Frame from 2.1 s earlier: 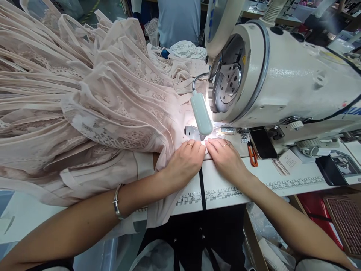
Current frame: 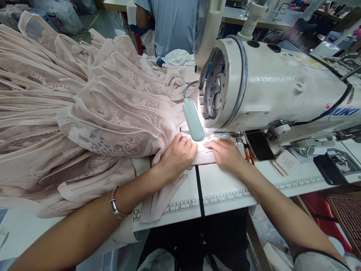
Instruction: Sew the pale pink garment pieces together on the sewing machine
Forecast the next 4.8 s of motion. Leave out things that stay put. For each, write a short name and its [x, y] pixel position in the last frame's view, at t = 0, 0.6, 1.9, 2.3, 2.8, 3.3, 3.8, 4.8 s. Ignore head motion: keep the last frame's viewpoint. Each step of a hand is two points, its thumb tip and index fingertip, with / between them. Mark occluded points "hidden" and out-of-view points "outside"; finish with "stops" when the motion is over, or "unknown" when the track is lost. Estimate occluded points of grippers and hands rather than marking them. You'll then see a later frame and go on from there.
pale pink lace garment piece: [179, 135] [182, 137] [181, 135] [181, 134] [180, 130] [181, 124] [181, 121] [181, 120]
right hand: [214, 148]/[202, 146] [216, 148]/[203, 148] [213, 154]/[202, 158] [214, 153]/[201, 156] [216, 152]/[201, 151] [215, 149]/[200, 145] [216, 149]/[202, 145] [215, 148]/[203, 142]

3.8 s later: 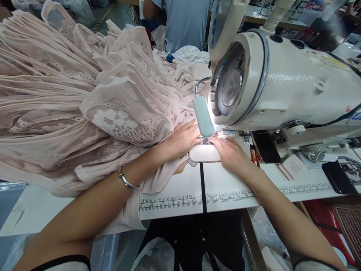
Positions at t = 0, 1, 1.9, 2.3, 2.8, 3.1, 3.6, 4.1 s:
small white fabric label: hidden hidden hidden hidden hidden hidden [303, 167] [323, 170]
left hand: [200, 137]/[200, 138] [205, 139]/[204, 134] [203, 141]/[202, 133] [204, 142]/[201, 135] [184, 136]/[188, 141] [196, 139]/[190, 143] [199, 154]/[208, 156] [201, 167]/[200, 171]
right hand: [222, 147]/[207, 142] [221, 147]/[208, 140] [216, 145]/[208, 139] [216, 145]/[208, 140] [224, 144]/[215, 142] [187, 190]/[178, 179] [246, 170]/[236, 162] [315, 166]/[309, 166]

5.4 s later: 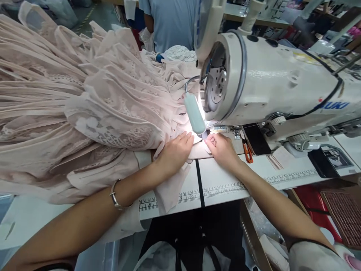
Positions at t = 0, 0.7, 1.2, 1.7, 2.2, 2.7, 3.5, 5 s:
pale pink lace garment piece: [189, 145] [181, 142] [175, 147] [177, 146] [178, 144] [178, 143] [179, 134] [180, 129]
left hand: [188, 146]/[197, 140] [193, 153]/[203, 149] [198, 153]/[199, 155] [200, 154]/[206, 146] [199, 152]/[206, 146] [199, 149]/[205, 144] [192, 142]/[195, 144] [194, 141]/[198, 147]
right hand: [207, 140]/[208, 145] [209, 141]/[208, 144] [211, 147]/[199, 143] [211, 144]/[200, 142] [214, 145]/[200, 139] [212, 144]/[202, 144] [214, 145]/[202, 142] [218, 142]/[205, 144]

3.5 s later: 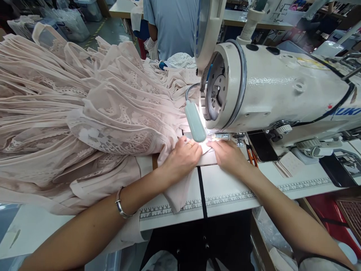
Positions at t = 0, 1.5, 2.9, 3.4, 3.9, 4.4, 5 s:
pale pink lace garment piece: [180, 140] [181, 135] [181, 133] [180, 129] [181, 125] [181, 121] [183, 121]
small white fabric label: [205, 148] [206, 147] [204, 148] [203, 147] hidden hidden [210, 153]
left hand: [194, 149]/[197, 151] [196, 147]/[200, 153] [189, 154]/[197, 154] [190, 151]/[195, 153] [194, 147]/[196, 147] [195, 143]/[197, 142] [202, 147]/[197, 134]
right hand: [217, 151]/[205, 148] [220, 148]/[207, 150] [214, 155]/[202, 158] [218, 154]/[202, 154] [217, 151]/[201, 147] [216, 150]/[204, 143] [217, 149]/[208, 148]

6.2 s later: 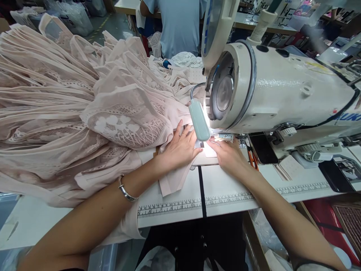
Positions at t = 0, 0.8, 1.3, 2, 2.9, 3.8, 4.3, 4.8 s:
pale pink lace garment piece: [183, 118] [183, 119] [176, 124] hidden hidden hidden hidden hidden
pale pink lace garment piece: hidden hidden hidden [211, 163] [197, 153] [201, 150] [187, 145] [186, 149]
small white fabric label: hidden hidden hidden hidden [291, 166] [237, 156] [210, 150] [210, 151]
left hand: [202, 147]/[201, 131] [202, 147]/[198, 132] [181, 154]/[180, 161] [208, 156]/[202, 163] [189, 164]/[198, 158] [194, 161]/[205, 153] [190, 153]/[202, 146] [197, 164]/[209, 155]
right hand: [219, 150]/[205, 142] [217, 147]/[208, 143] [214, 147]/[207, 144] [214, 171]/[218, 170] [281, 165]/[285, 166] [220, 156]/[225, 163] [212, 148]/[214, 151] [213, 148]/[213, 152]

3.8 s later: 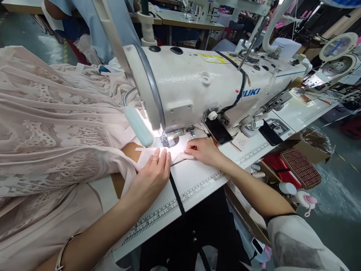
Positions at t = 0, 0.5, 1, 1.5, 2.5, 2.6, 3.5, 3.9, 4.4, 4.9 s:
pale pink lace garment piece: [164, 153] [148, 152] [149, 157] [143, 161] [145, 155] [145, 155] [145, 154] [142, 145] stops
small white fabric label: [198, 146] [173, 150] [173, 150] [170, 152] [173, 149] [173, 148] [172, 148] [167, 149] [172, 148] [169, 147]
left hand: [158, 167]/[170, 154] [152, 160]/[164, 148] [163, 167]/[173, 155] [161, 161]/[167, 162] [166, 159]/[172, 151] [166, 159]/[172, 150] [162, 156]/[170, 148] [152, 151]/[154, 156] [154, 151]/[162, 147] [160, 153]/[162, 157]
right hand: [184, 151]/[190, 156] [175, 146]/[177, 149] [175, 146]/[177, 150] [176, 153]/[169, 152] [179, 146]/[166, 145] [178, 146]/[166, 145] [180, 146]/[170, 148] [183, 147]/[171, 150] [183, 144]/[171, 148] [182, 146]/[171, 152]

